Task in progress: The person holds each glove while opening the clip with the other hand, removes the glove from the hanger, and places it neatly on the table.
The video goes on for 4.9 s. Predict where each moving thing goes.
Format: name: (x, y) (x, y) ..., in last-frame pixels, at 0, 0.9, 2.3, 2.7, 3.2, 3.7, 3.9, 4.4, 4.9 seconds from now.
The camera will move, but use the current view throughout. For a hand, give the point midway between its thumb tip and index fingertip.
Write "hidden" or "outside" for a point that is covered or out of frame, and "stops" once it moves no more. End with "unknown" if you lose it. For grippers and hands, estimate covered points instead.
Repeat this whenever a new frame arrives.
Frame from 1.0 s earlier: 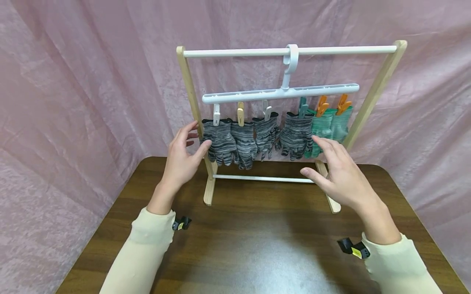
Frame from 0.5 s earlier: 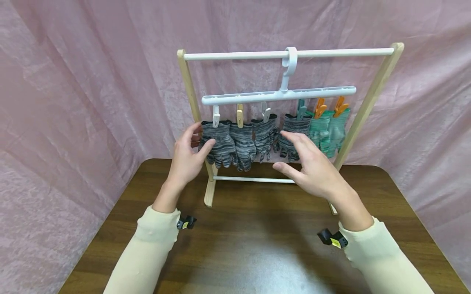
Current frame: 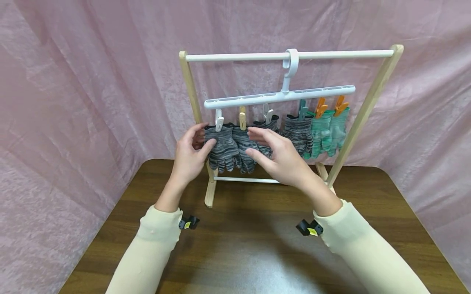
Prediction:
grey striped knit glove: (222, 147) (218, 154) (206, 156) (191, 157) (172, 156) (162, 159) (160, 161) (155, 167) (159, 172)
left hand: (210, 132) (215, 138) (211, 144) (194, 145) (175, 144) (167, 147) (165, 150) (159, 155) (164, 161)
right hand: (246, 141) (220, 119) (215, 116) (215, 117) stops

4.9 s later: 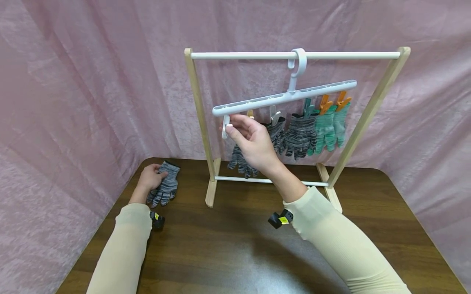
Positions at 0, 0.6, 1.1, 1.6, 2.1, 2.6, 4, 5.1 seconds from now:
grey striped knit glove: (166, 183) (170, 189) (184, 208) stops
grey striped knit glove: (240, 160) (240, 160) (240, 160) (240, 160) (240, 160) (240, 160) (240, 160) (253, 157)
left hand: (162, 168) (164, 174) (172, 181) (163, 180) (160, 174) (162, 170) (229, 148) (242, 147)
right hand: (224, 124) (225, 125) (231, 131) (240, 139) (252, 144) (264, 144) (279, 141) (263, 132)

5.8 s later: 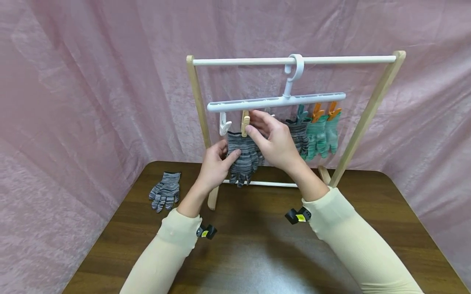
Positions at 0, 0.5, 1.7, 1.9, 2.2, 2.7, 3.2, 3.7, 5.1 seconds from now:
grey striped knit glove: (242, 158) (241, 157) (230, 160) (227, 161) (220, 161) (208, 161) (194, 162) (187, 165) (193, 178)
left hand: (232, 154) (232, 153) (222, 157) (219, 158) (212, 158) (198, 158) (186, 157) (183, 156) (192, 164)

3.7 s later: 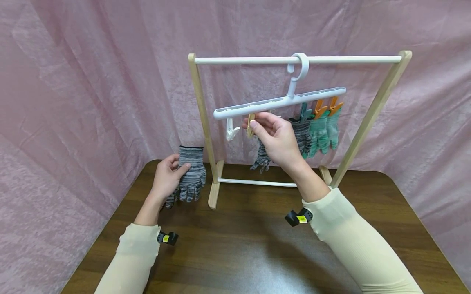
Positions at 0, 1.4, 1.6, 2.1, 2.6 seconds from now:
grey striped knit glove: (191, 172) (196, 185) stops
left hand: (184, 163) (193, 170) (193, 172) stops

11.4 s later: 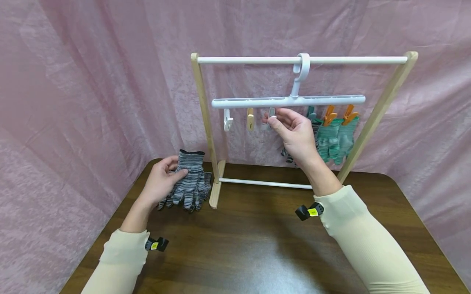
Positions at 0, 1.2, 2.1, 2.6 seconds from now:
grey striped knit glove: (189, 179) (144, 219) (143, 225) (143, 225)
left hand: (184, 163) (146, 204) (144, 212) (144, 210)

